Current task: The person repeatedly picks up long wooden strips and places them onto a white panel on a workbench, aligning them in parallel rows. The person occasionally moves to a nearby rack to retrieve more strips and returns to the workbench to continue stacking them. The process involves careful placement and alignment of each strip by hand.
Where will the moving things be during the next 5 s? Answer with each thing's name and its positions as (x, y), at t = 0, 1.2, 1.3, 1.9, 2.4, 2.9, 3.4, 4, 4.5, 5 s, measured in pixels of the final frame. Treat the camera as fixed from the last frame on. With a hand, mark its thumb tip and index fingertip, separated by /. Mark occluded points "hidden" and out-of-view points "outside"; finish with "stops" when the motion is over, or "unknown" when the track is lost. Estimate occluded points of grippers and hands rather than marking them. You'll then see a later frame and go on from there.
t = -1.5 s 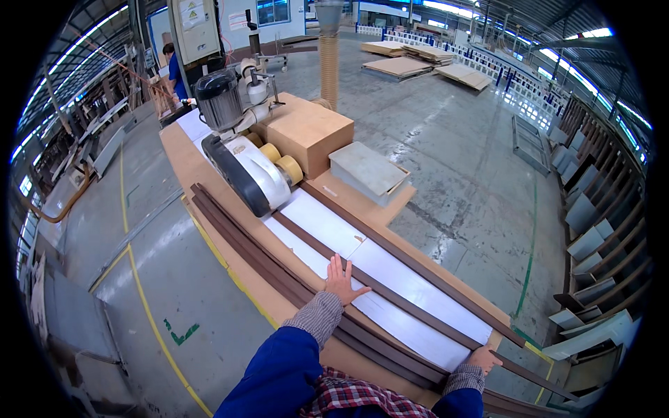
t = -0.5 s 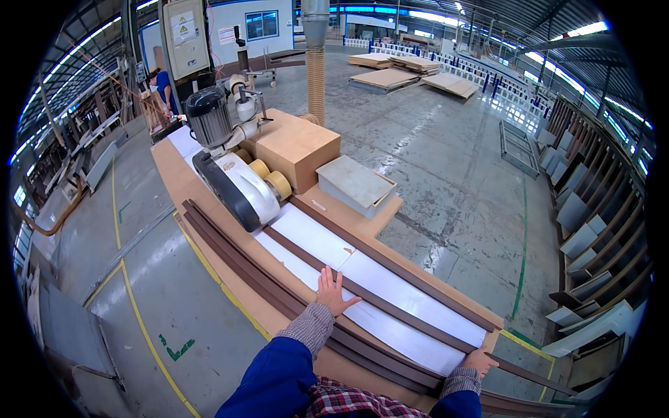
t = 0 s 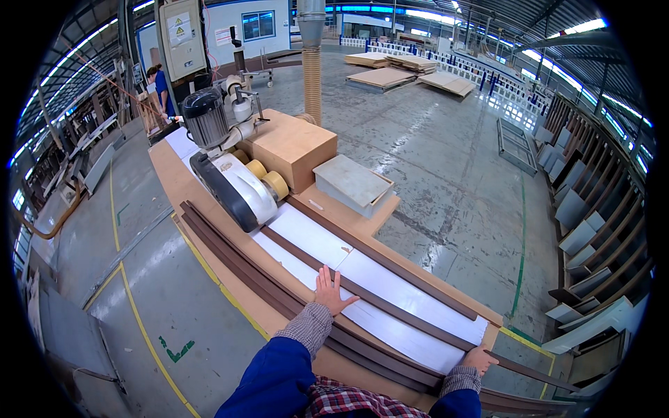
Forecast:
long dark brown wooden strip: (389, 308) (388, 308) (388, 308) (388, 308) (388, 308) (392, 311) (417, 316) (422, 312) (417, 299) (411, 291)

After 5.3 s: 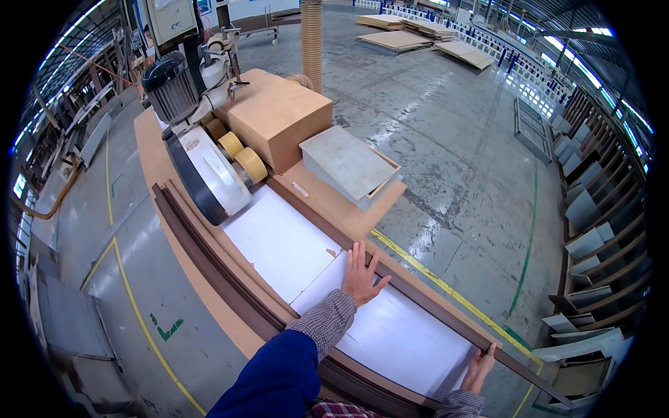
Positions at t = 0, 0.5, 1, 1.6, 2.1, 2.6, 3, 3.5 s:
long dark brown wooden strip: (402, 286) (395, 279) (388, 269) (386, 259) stops
long dark brown wooden strip: hidden (283, 317) (283, 317) (283, 317) (347, 366) (371, 361) (405, 373) (405, 374)
right hand: (495, 344)/(492, 340) (475, 333)/(470, 330) (456, 318)/(451, 317) (395, 349)/(399, 346) (373, 373)/(382, 363) (397, 373)/(405, 365) (430, 373)/(432, 371) (462, 382)/(469, 386)

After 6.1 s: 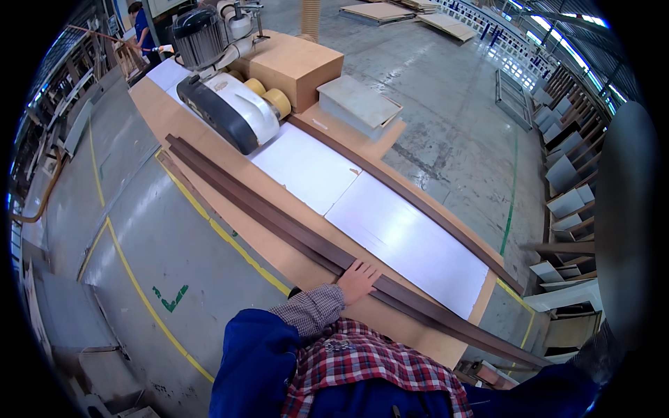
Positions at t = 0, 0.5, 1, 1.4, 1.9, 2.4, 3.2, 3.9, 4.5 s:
long dark brown wooden strip: hidden (428, 168) (373, 245) (372, 245) (377, 253) (384, 251) (382, 243) stops
long dark brown wooden strip: hidden hidden hidden (351, 267) (351, 267) (351, 267) (357, 273) (354, 277) (353, 283)
bunch of dark brown wooden strips: (337, 262) (337, 262) (337, 262) (338, 272) (339, 280) (344, 287) (339, 297) stops
left hand: (375, 292)/(378, 272) (370, 308)/(378, 292) (366, 303)/(370, 283) (360, 305)/(359, 282) (350, 301)/(358, 287) (351, 303)/(358, 291) (337, 320)/(348, 307) stops

